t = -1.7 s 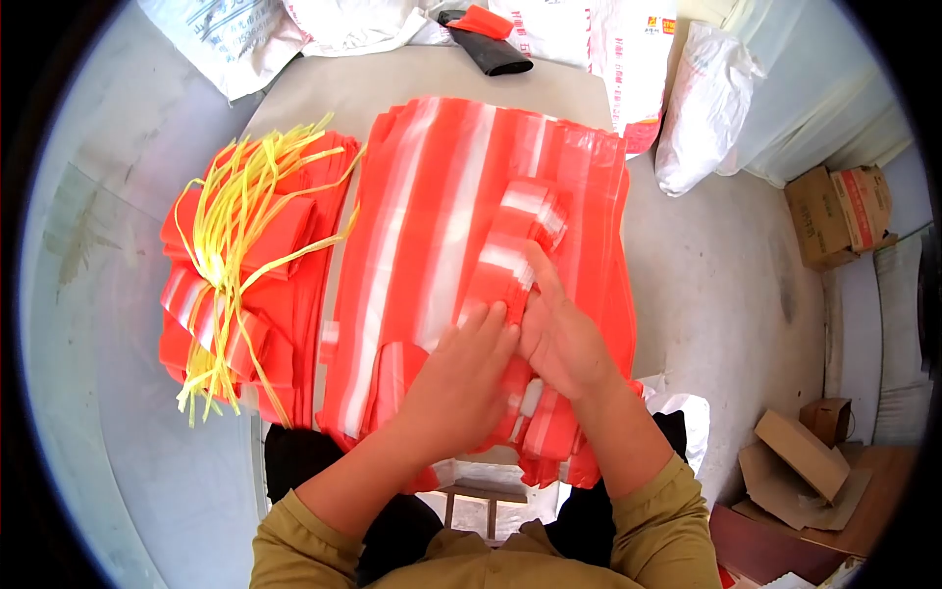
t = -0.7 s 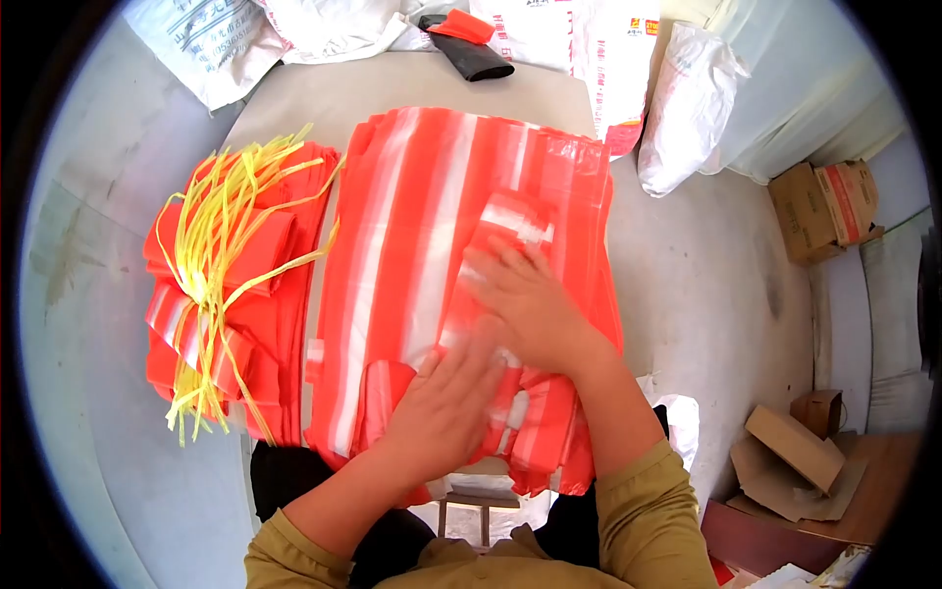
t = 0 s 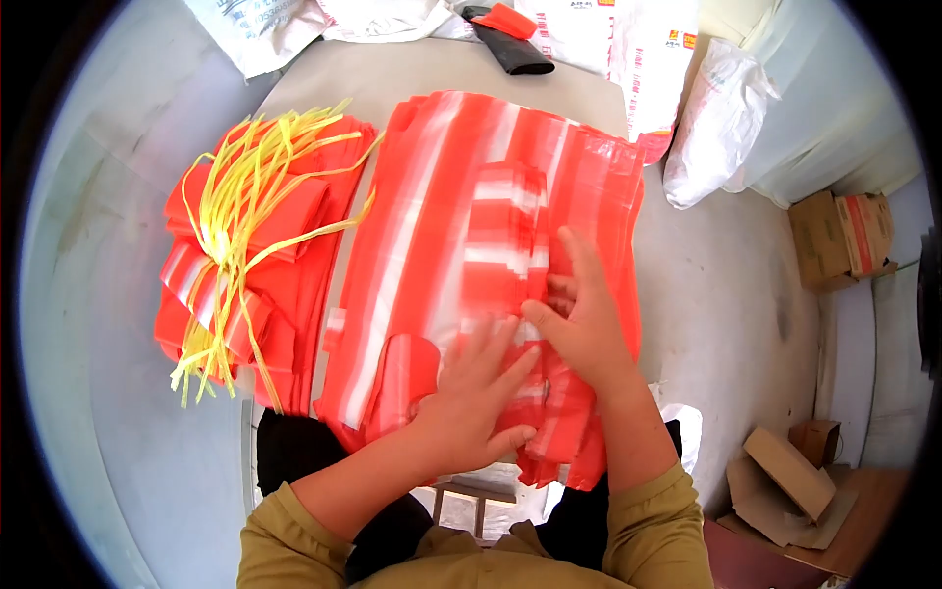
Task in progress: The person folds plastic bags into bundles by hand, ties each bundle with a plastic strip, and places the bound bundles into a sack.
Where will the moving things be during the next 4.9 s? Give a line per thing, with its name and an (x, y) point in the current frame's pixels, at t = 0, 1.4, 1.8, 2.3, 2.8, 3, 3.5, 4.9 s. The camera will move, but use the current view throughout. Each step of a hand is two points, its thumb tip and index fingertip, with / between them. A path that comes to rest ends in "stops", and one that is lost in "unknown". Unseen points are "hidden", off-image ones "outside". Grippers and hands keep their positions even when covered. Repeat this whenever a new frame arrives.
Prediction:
folded bundle of red-and-white plastic bags: (502, 280) (510, 303) (446, 321) (464, 322) (479, 327) stops
yellow plastic tie strip: hidden (395, 239) (589, 292) (584, 286) (532, 334) (527, 338) (521, 326) (484, 353)
left hand: (530, 430)/(532, 353) (373, 297)/(365, 262) (462, 350)/(463, 301) (450, 333)/(421, 270) (405, 359)/(417, 317) (394, 347)/(417, 338) (450, 352)/(466, 339) (478, 364)/(473, 346)
right hand: (529, 305)/(567, 229) (552, 304)/(592, 211) (492, 346)/(519, 246) (531, 322)/(513, 274) (602, 334)/(605, 342) (590, 343)/(597, 355) (562, 285)/(538, 264) (494, 348)/(491, 331)

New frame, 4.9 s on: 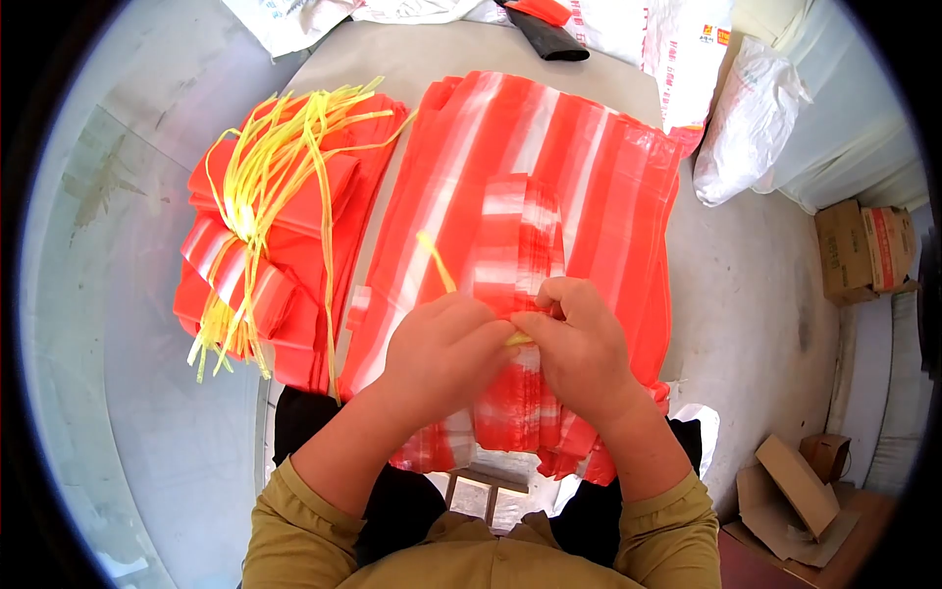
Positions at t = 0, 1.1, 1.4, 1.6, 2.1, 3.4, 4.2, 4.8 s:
yellow plastic tie strip: (517, 339) (524, 321) (515, 328) (511, 325) (547, 350) (521, 320) (518, 328) (515, 333)
left hand: (509, 350)/(505, 331) (479, 317)/(462, 323) (481, 321)/(461, 331) (486, 313)/(467, 325) (522, 384)/(532, 352) (510, 341)/(500, 335) (505, 331)/(499, 326) (507, 329)/(496, 326)
right hand: (526, 335)/(525, 317) (564, 320)/(564, 337) (540, 319)/(541, 338) (528, 320)/(540, 334) (517, 336)/(530, 333) (523, 334)/(517, 313) (526, 336)/(516, 294) (527, 346)/(509, 337)

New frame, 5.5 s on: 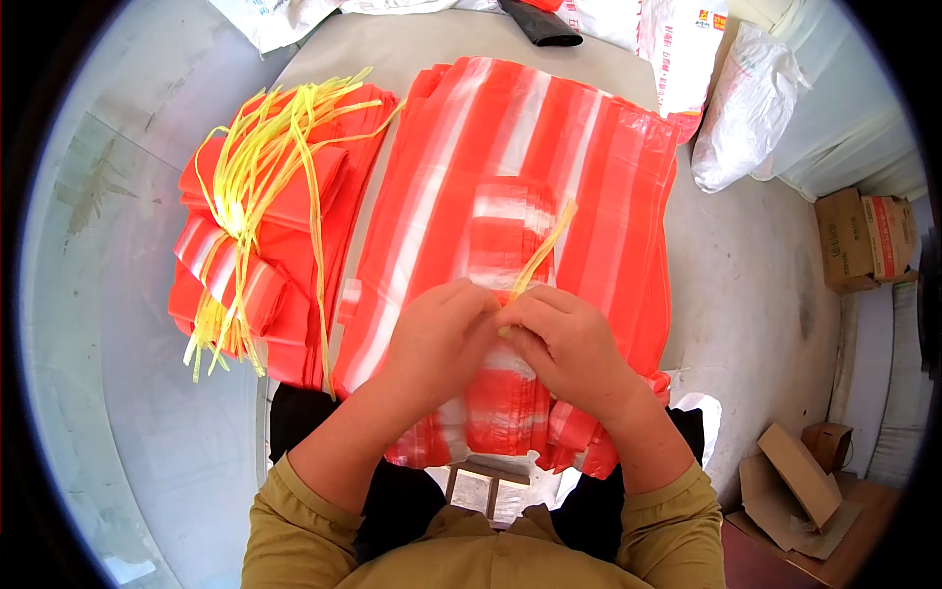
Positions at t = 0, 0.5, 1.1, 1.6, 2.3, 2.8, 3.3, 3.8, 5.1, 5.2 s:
folded bundle of red-and-white plastic bags: (509, 312) (509, 312) (509, 312) (509, 312) (516, 318) (535, 306) (511, 304) (527, 304) (578, 305) (578, 303)
yellow plastic tie strip: (508, 317) (505, 317) (504, 320) (502, 325) (508, 328) (517, 311) (501, 307) (508, 311) (570, 305) (569, 304)
left hand: (494, 319)/(491, 309) (491, 321)/(493, 310) (479, 308)/(469, 307) (465, 290)/(452, 297) (485, 311)/(478, 264) (499, 321)/(482, 276) (496, 320)/(505, 292) (495, 304)/(502, 288) (531, 371)/(527, 316) (531, 369)/(525, 316)
right hand: (511, 330)/(505, 322) (509, 330)/(505, 322) (524, 344)/(522, 340) (529, 357)/(526, 356) (551, 313)/(557, 253) (553, 312)/(573, 232) (541, 299)/(579, 224) (532, 315)/(581, 219) (645, 251)/(679, 199) (629, 272)/(641, 216)

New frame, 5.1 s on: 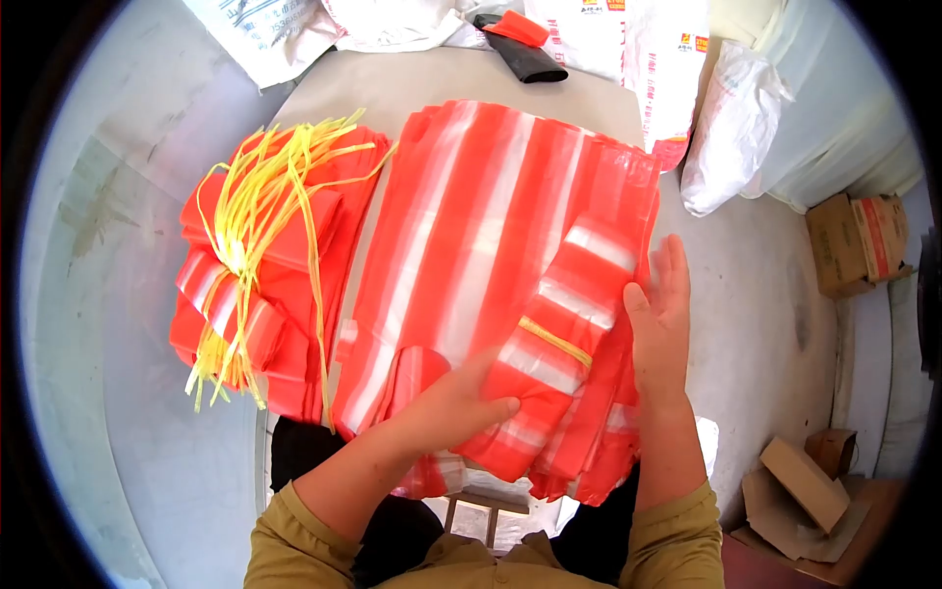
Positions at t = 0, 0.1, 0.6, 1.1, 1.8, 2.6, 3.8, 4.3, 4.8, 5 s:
folded bundle of red-and-white plastic bags: (556, 345) (557, 343) (555, 348) (552, 346) (666, 289) (708, 489) (661, 467) (659, 466) (678, 457) hidden
yellow plastic tie strip: (555, 342) (555, 340) (541, 337) (554, 333) (673, 272) (702, 494) (657, 473) (656, 469) hidden hidden
left hand: (520, 405)/(516, 353) (520, 404)/(514, 353) (515, 412)/(512, 357) (516, 405)/(514, 353) (510, 385)/(510, 327) (499, 363)/(523, 312) (514, 365)/(522, 311) (521, 368)/(518, 311) (513, 375)/(522, 316) (511, 370)/(517, 309)
right hand: (626, 286)/(659, 233) (611, 307)/(621, 253) (553, 336)/(551, 280) (602, 306)/(620, 263) (669, 321)/(698, 264) (695, 512)/(727, 487) (642, 489)/(659, 477) (635, 489)/(650, 471) (669, 472)/(678, 465) (716, 430)/(723, 418)

